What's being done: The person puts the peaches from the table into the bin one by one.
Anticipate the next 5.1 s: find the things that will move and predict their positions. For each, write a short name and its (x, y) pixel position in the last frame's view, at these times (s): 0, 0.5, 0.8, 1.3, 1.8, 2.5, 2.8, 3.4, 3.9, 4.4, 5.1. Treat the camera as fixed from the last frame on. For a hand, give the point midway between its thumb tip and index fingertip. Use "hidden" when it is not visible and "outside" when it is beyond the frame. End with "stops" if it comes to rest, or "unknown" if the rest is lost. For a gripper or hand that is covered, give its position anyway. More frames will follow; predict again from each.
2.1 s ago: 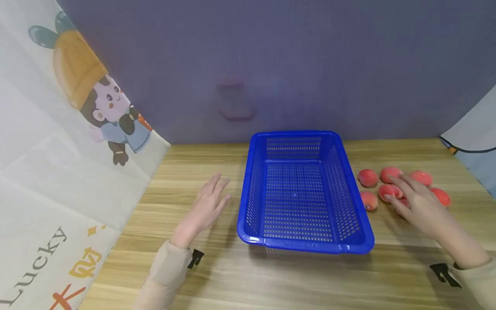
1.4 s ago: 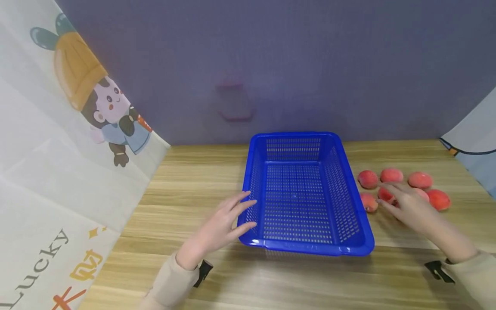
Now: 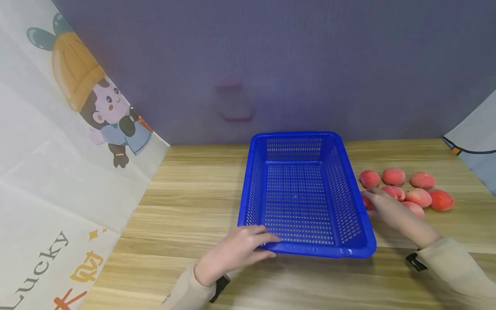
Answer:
small pink-orange peach: (369, 202) (369, 202) (371, 197) (378, 173) (365, 151) (319, 138) (302, 140) (284, 152) (273, 151) (269, 157) (266, 160)
right hand: (361, 206) (363, 204) (372, 195) (379, 174) (366, 151) (320, 137) (305, 140) (286, 153) (274, 149) (271, 155) (268, 159)

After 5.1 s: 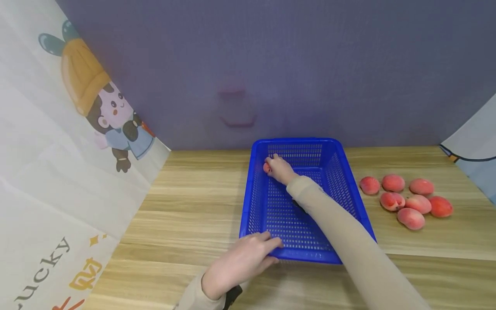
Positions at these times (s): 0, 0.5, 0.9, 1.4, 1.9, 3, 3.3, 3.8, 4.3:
right hand: (269, 167) (269, 167) (268, 167) (274, 160) (279, 161) (318, 162) (339, 159) (366, 161) (372, 169)

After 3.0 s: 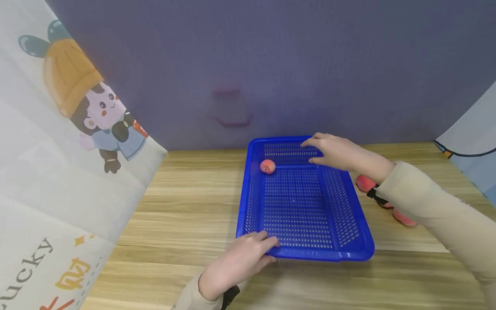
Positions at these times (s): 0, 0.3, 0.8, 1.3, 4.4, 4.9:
round red peach: (364, 183) (364, 183) (364, 183) (364, 183) hidden (363, 164)
right hand: (309, 155) (330, 151) (356, 152) (363, 160) unknown

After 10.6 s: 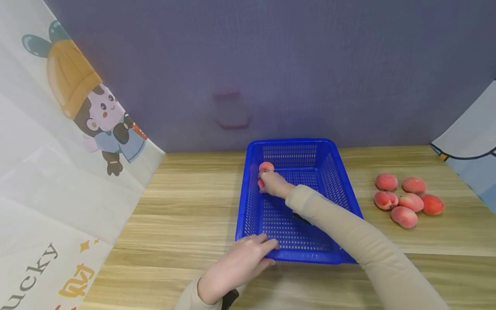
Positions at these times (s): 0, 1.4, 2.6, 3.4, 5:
right hand: (262, 187) (269, 177) (290, 172) (338, 166) (395, 199)

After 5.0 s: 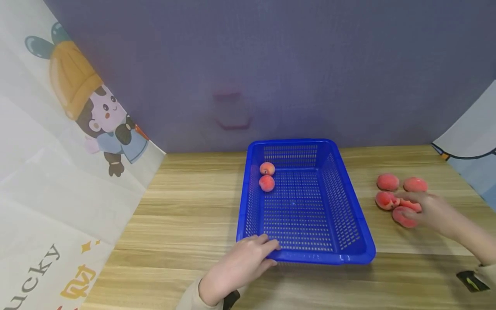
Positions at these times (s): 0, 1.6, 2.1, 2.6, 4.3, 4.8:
large pink peach: (405, 217) (405, 216) (404, 216) (405, 216) (404, 188) (393, 172)
right hand: (398, 204) (397, 212) (403, 202) (396, 212) (406, 191) (395, 174)

